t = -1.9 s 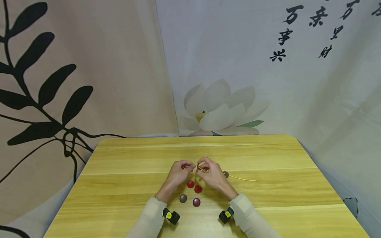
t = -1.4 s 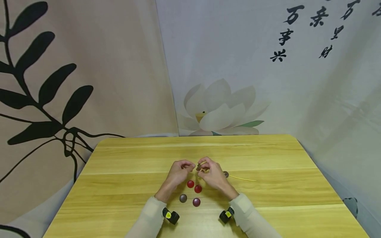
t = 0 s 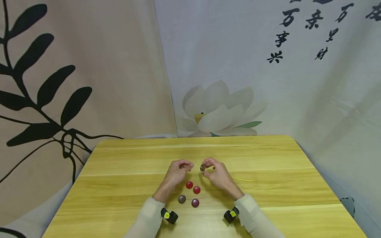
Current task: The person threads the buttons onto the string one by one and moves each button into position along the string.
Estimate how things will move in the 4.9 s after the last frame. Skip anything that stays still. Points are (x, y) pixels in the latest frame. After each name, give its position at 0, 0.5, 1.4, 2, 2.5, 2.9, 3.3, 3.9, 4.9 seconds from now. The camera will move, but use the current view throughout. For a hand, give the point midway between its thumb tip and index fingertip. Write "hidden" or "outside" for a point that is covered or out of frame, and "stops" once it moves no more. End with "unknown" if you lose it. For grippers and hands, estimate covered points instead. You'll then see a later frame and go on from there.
gray-brown round button: (202, 168) (204, 169) (207, 168) (209, 169) (212, 171) (214, 172) (216, 172) (219, 174) (219, 174)
thin yellow string: (232, 178) (234, 178) (237, 179) (217, 171) (220, 173) (221, 173) (222, 173) (214, 172) (214, 172)
right hand: (198, 169) (200, 169) (203, 169) (206, 170) (208, 172) (210, 173) (212, 173) (215, 174) (216, 176)

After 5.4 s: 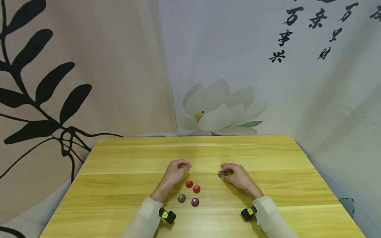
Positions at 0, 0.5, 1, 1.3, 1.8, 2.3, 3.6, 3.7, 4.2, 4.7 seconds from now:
thin yellow string: (216, 173) (216, 173) (211, 172) (239, 178) (232, 177) (232, 177) (231, 176) stops
right hand: (217, 175) (217, 174) (210, 169) (200, 166) (195, 166) (196, 167) (196, 168) (196, 167) (196, 167) (194, 170)

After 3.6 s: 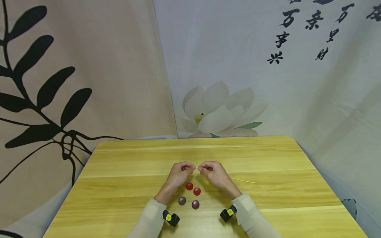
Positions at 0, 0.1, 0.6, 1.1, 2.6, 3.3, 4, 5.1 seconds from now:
red round button: (189, 186) (189, 186) (189, 186) (189, 186) (190, 186) (189, 186) (188, 184) (189, 175)
left hand: (191, 168) (191, 168) (190, 167) (184, 170) (186, 183) (186, 185) (184, 185) (183, 175)

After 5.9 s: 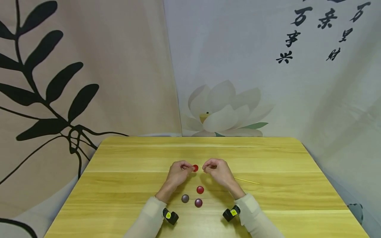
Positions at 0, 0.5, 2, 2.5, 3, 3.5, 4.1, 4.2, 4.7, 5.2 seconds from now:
red round button: (195, 168) (196, 167) (198, 166) (199, 167) (200, 168) (200, 168) stops

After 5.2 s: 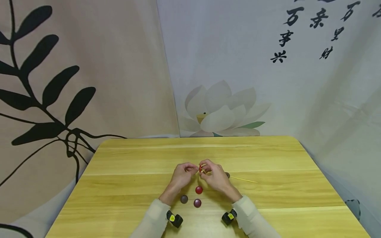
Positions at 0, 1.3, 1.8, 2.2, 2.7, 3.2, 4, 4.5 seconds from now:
red round button: (201, 169) (203, 169) (205, 169) (206, 170) (208, 170) (210, 171) (213, 173) (216, 173)
thin yellow string: (231, 177) (231, 176) (234, 177) (235, 177) (237, 178) (218, 173) (220, 174) (222, 174)
right hand: (196, 170) (198, 171) (201, 170) (202, 171) (204, 172) (207, 173) (210, 174) (213, 174)

